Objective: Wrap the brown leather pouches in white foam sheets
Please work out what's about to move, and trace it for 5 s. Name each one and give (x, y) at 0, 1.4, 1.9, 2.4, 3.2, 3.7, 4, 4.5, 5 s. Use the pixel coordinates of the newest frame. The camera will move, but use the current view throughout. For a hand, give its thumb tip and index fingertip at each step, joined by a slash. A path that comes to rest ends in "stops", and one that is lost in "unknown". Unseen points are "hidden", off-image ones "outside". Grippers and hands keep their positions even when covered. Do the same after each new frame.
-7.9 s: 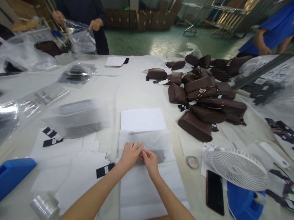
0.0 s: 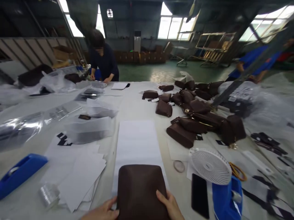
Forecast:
brown leather pouch with tag: (142, 191) (137, 157) (141, 162) (143, 163) (138, 155) stops
white foam sheet: (138, 144) (138, 144) (138, 144) (132, 118) (139, 147) (139, 155) (138, 156) (138, 154) (136, 150)
right hand: (159, 189)/(155, 185) (182, 176)/(177, 171) (147, 132)/(146, 131) (142, 126)/(141, 127) (145, 160)/(142, 159) (150, 205)/(145, 190) (146, 211)/(142, 192) (149, 189)/(147, 191) (147, 170)/(145, 171)

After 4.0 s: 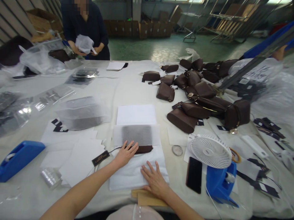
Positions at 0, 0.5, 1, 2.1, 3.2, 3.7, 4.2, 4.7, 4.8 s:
brown leather pouch with tag: (137, 139) (137, 140) (137, 141) (140, 142) (135, 140) (129, 139) stops
white foam sheet: (137, 144) (136, 142) (133, 140) (140, 131) (135, 136) (136, 140) stops
piece of clear tape: hidden hidden hidden hidden hidden hidden hidden (220, 210) outside
left hand: (133, 154)/(139, 147) (133, 150)/(136, 143) (132, 131)/(133, 132) (131, 144)/(132, 145) (112, 131)/(117, 130) (128, 154)/(135, 149) (125, 152)/(133, 147) stops
right hand: (144, 186)/(141, 171) (148, 169)/(146, 171) (146, 154)/(144, 154) unknown

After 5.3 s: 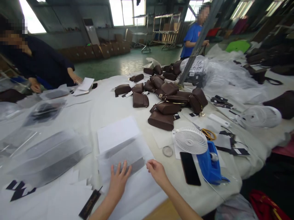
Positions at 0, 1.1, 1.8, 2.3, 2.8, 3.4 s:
brown leather pouch with tag: (125, 158) (118, 160) (117, 160) (115, 163) (126, 158) (126, 159)
white foam sheet: (124, 158) (118, 160) (117, 160) (115, 162) (126, 158) (126, 159)
piece of clear tape: (146, 162) (138, 161) stops
piece of clear tape: hidden hidden (221, 182) (222, 203) (138, 176) (124, 172)
left hand: (123, 176)/(131, 166) (126, 166)/(133, 159) (123, 164)/(129, 156) (119, 172)/(120, 163) (117, 181)/(123, 171) (120, 176)/(124, 163)
right hand: (147, 162)/(147, 165) (191, 168)/(189, 169) (224, 183)/(220, 185) (230, 203)/(227, 206) (138, 174)/(138, 175) (124, 169)/(126, 170)

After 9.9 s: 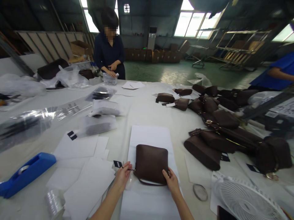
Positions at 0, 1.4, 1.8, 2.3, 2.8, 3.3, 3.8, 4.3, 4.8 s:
white foam sheet: (151, 171) (151, 171) (151, 171) (153, 187) (153, 186) (153, 191) (151, 174) (153, 164) (152, 165)
left hand: (129, 165)/(129, 162) (136, 177)/(135, 161) (133, 172)/(136, 159) (134, 173)/(137, 160) (134, 174)/(137, 160) (143, 201)/(143, 174) (140, 165)/(135, 168) (148, 163)/(146, 143) (148, 158)/(148, 152)
right hand: (164, 170)/(165, 166) (191, 195)/(192, 189) outside/(162, 214) outside outside (162, 196)/(160, 198) (164, 170)/(162, 170) (164, 161)/(165, 159) (157, 159)/(158, 151)

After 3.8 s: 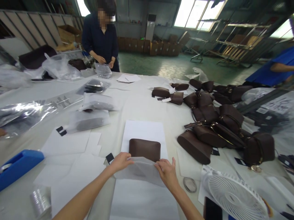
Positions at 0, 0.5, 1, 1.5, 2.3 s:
brown leather pouch with tag: (145, 153) (145, 153) (144, 160) (145, 161) (146, 157)
white foam sheet: (142, 170) (145, 159) (144, 159) (144, 157) (145, 149)
left hand: (133, 160)/(128, 162) (141, 157)/(140, 138) (141, 153)/(141, 147) (144, 150)/(142, 149) (145, 160)/(148, 150)
right hand: (156, 164)/(155, 164) (157, 155)/(158, 153) (150, 154)/(152, 146) (148, 152)/(148, 148) (153, 130)/(151, 126)

